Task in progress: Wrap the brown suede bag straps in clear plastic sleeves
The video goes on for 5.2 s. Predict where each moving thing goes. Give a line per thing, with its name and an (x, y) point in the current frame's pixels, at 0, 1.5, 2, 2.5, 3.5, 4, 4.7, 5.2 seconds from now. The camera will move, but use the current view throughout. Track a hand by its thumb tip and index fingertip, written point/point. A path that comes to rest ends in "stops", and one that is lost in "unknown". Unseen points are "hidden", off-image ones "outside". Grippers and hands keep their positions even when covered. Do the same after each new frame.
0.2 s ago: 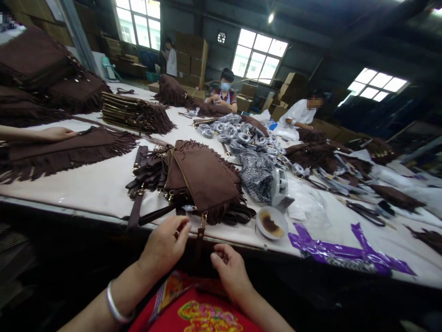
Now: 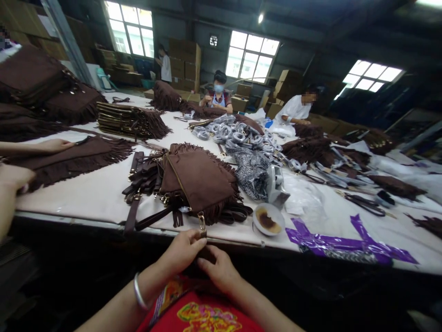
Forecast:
clear plastic sleeve: hidden hidden hidden (258, 183) (213, 256) (226, 266) (233, 280) (232, 282)
right hand: (202, 263)/(198, 253) (250, 182)/(252, 181) (258, 184)/(258, 184) (264, 184)/(262, 188) (215, 229)/(211, 231) (224, 240)/(224, 245) (225, 256)/(224, 262) (227, 260)/(225, 265)

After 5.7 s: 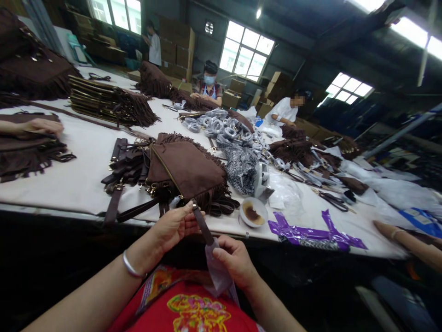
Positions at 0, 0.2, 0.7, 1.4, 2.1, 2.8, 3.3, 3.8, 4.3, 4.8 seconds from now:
clear plastic sleeve: (219, 270) (210, 258) (213, 270) (205, 252) (193, 242) (193, 252) (207, 252) (200, 249) (199, 240) (182, 238)
left hand: (194, 208)/(199, 214) (201, 204)/(201, 206) (195, 208)/(201, 218) (200, 207)/(199, 210) (186, 208)/(189, 211) (198, 213)/(199, 216) (191, 202)/(195, 201) (194, 217)/(203, 226) (200, 216)/(201, 217) (195, 223)/(194, 231)
right hand: (213, 253)/(212, 255) (212, 251)/(210, 253) (202, 228)/(204, 235) (200, 213)/(198, 217) (194, 204)/(193, 209) (200, 225)/(198, 226) (205, 246)/(203, 256) (198, 234)/(195, 244) (194, 256)/(192, 264) (185, 221)/(186, 225)

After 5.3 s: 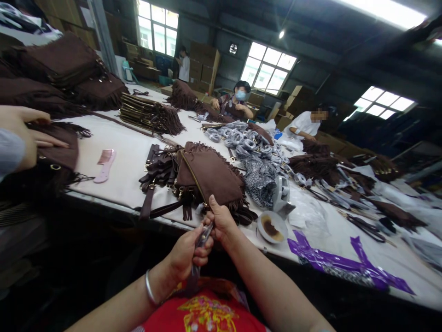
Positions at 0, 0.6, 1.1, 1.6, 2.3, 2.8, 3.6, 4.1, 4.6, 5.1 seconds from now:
clear plastic sleeve: (201, 244) (208, 225) (208, 220) (209, 218) (207, 220) (202, 225) (198, 225) (201, 225) (202, 232) (201, 233)
small piece of clear tape: hidden hidden hidden hidden (289, 209) (212, 236) (197, 228) (201, 231) (202, 233) hidden
left hand: (206, 225)/(210, 235) (211, 229)/(213, 237) (208, 229)/(209, 233) (212, 230)/(210, 233) (210, 230)/(210, 233) (201, 232)/(204, 237) (195, 237)/(195, 223) (199, 228)/(202, 234) (203, 228)/(206, 231) (203, 232)/(199, 218)
right hand: (212, 195)/(214, 215) (213, 219)/(216, 230) (264, 201)/(260, 199) (294, 191)/(292, 194) (294, 211)/(294, 216) (219, 233)/(215, 239) (200, 226)/(200, 232) (204, 232)/(200, 236) (204, 234)/(203, 232) (208, 229)/(208, 232)

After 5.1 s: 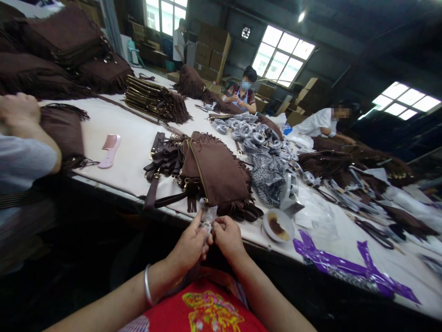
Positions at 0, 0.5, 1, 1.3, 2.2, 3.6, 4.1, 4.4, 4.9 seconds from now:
brown suede fringed bag with strap: (217, 171) (217, 170) (216, 170) (217, 170) (217, 172) (249, 83) (231, 100) stops
brown suede fringed bag with strap: hidden hidden hidden hidden hidden (206, 158) (206, 158) (206, 158) (215, 156)
clear plastic sleeve: (206, 227) (208, 234) (219, 250) (216, 249) (214, 228) (260, 119) hidden hidden hidden
left hand: (208, 226)/(204, 211) (212, 244)/(208, 222) (211, 223)/(216, 228) (206, 225)/(204, 233) (216, 225)/(215, 232) (270, 79)/(266, 84) (204, 143)/(204, 147) (177, 179)/(178, 184) (210, 165)/(200, 173)
right hand: (213, 223)/(212, 225) (213, 230)/(212, 232) (221, 228)/(218, 231) (215, 229)/(215, 235) (212, 238)/(214, 226) unknown

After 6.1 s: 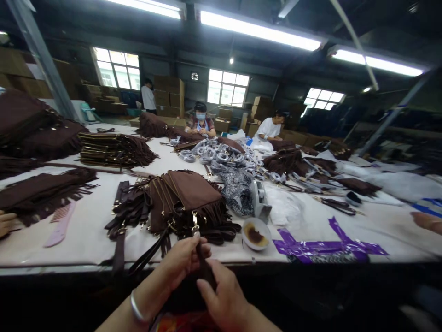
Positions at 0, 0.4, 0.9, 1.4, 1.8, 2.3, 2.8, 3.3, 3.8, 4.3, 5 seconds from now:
clear plastic sleeve: hidden hidden hidden hidden hidden (218, 253) (201, 266) (205, 263) (209, 266) (210, 277) (213, 264)
left hand: (200, 233)/(202, 240) (199, 237)/(199, 242) (201, 239)/(198, 245) (201, 240)/(198, 246) (202, 242)/(200, 247) (203, 241)/(204, 234) (200, 247)/(198, 252) (198, 265)/(203, 267) (200, 236)/(201, 234) (205, 249)/(206, 251) (200, 219)/(202, 220)
right hand: (199, 287)/(200, 277) (246, 238)/(251, 240) (238, 198)/(241, 199) (241, 198)/(243, 199) (245, 199)/(243, 202) (219, 231)/(219, 242) (208, 249)/(199, 259) (210, 248)/(214, 255) (209, 257)/(208, 261) (204, 259)/(206, 265) (202, 229)/(201, 236)

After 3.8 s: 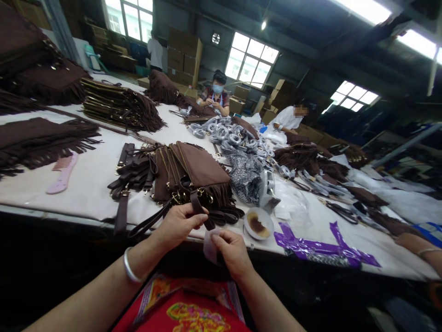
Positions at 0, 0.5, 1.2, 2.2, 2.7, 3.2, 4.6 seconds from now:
clear plastic sleeve: (211, 245) (213, 257) (216, 244) (209, 245) (206, 229) (206, 236) (186, 222)
left hand: (209, 216)/(208, 214) (211, 230)/(211, 231) (208, 198)/(209, 199) (205, 190)/(204, 194) (201, 192)/(202, 195) (197, 193)/(198, 196) unknown
right hand: (212, 237)/(210, 240) (208, 238)/(208, 244) (209, 209)/(206, 215) (205, 230)/(204, 241) (205, 202)/(202, 211) (204, 213)/(201, 220) (206, 185)/(206, 189)

